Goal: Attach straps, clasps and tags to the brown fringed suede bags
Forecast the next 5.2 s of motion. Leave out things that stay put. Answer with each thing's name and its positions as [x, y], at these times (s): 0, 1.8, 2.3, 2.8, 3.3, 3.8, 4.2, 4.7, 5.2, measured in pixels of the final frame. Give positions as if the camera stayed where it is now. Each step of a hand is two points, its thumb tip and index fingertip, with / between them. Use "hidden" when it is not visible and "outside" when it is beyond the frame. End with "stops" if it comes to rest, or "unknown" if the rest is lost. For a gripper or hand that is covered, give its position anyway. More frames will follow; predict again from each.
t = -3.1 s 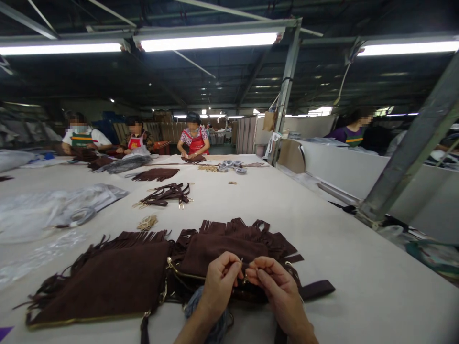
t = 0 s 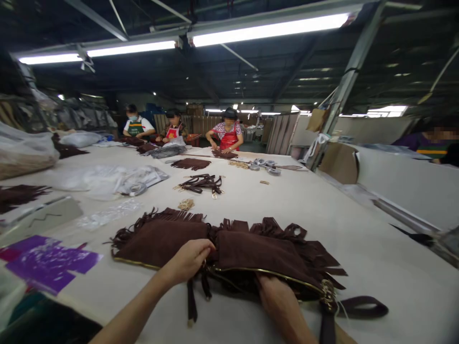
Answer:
brown fringed suede bag: [269, 256] [236, 200] [169, 236] stops
brown fringed suede bag: hidden [259, 263] [272, 261] [296, 269] [311, 268] [304, 271] [297, 267] [299, 254] [307, 253]
left hand: [212, 252]/[218, 258] [214, 194]/[221, 190] [141, 258]/[168, 241] [268, 313]/[270, 276] [267, 260]/[272, 264] [253, 274]/[258, 260] [245, 266]/[248, 273] [252, 227]/[258, 231] [261, 222]/[265, 222]
right hand: [260, 286]/[249, 274] [306, 247]/[310, 250] [310, 302]/[289, 284] [336, 291]/[332, 294] [346, 295]/[343, 297] [301, 305]/[293, 301] [317, 315]/[313, 312] outside [344, 313]/[337, 290]

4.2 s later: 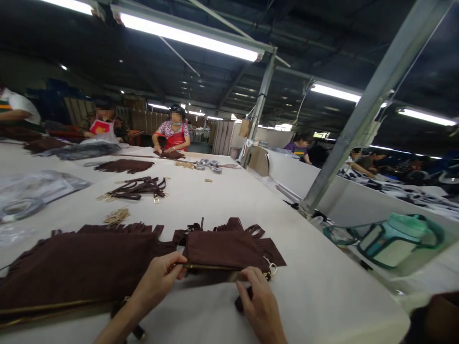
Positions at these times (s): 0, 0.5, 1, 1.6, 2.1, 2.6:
brown fringed suede bag: [226, 250] [228, 239] [232, 237] [226, 234] [219, 243] [226, 242]
left hand: [182, 267]/[185, 272] [187, 226]/[193, 229] [195, 220]/[199, 220] [189, 219]/[192, 216] [174, 240]/[178, 243] [186, 218]/[190, 222]
right hand: [239, 283]/[236, 282] [285, 292]/[279, 295] [255, 272]/[252, 257] [255, 250]/[251, 245] [255, 270]/[258, 277] [266, 277]/[266, 278]

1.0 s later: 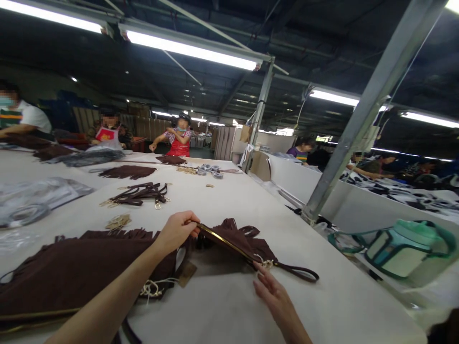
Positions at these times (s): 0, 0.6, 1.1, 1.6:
brown fringed suede bag: [233, 243] [227, 240] [221, 249] [228, 248]
left hand: [196, 225]/[200, 225] [190, 224]/[193, 221] [176, 245]/[180, 248] [188, 223]/[191, 227]
right hand: [257, 280]/[255, 265] [257, 257]/[253, 251] [257, 278]/[260, 285] [268, 285]/[269, 287]

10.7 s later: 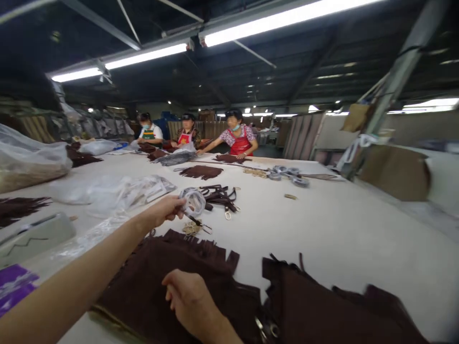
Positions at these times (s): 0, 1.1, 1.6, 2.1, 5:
brown fringed suede bag: [330, 311] [330, 311] [339, 326] [351, 334] [368, 343]
plastic-wrapped coiled strap with clasps: [192, 203] [235, 282] stops

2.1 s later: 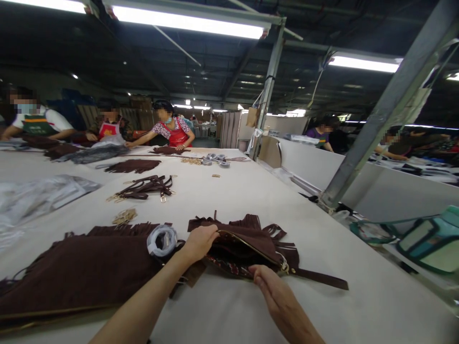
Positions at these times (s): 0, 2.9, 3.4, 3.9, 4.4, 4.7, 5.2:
brown fringed suede bag: [242, 247] [242, 243] [244, 245] [234, 246] [237, 243] [235, 239] [235, 239]
plastic-wrapped coiled strap with clasps: [162, 241] [162, 241] [162, 241] [168, 229] [209, 248] stops
left hand: [217, 233]/[215, 238] [250, 249]/[257, 251] [224, 271]/[235, 276] [172, 230]/[175, 233] [239, 239]/[238, 243] [237, 239]/[238, 244] [236, 242]/[240, 246]
right hand: [258, 277]/[252, 281] [268, 253]/[258, 248] [262, 259]/[258, 263] [256, 257]/[254, 261] [255, 262]/[254, 266] [253, 256]/[253, 258] [243, 242]/[251, 243]

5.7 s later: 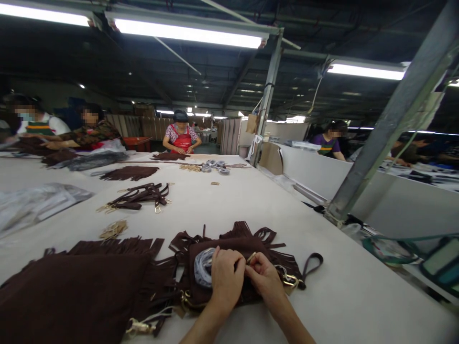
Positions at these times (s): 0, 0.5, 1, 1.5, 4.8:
left hand: [240, 260]/[245, 266] [238, 256]/[242, 264] [247, 268]/[254, 274] [248, 273]/[254, 281] unknown
right hand: [242, 265]/[253, 269] [263, 279]/[265, 276] [258, 275]/[256, 275] [258, 274]/[257, 276] unknown

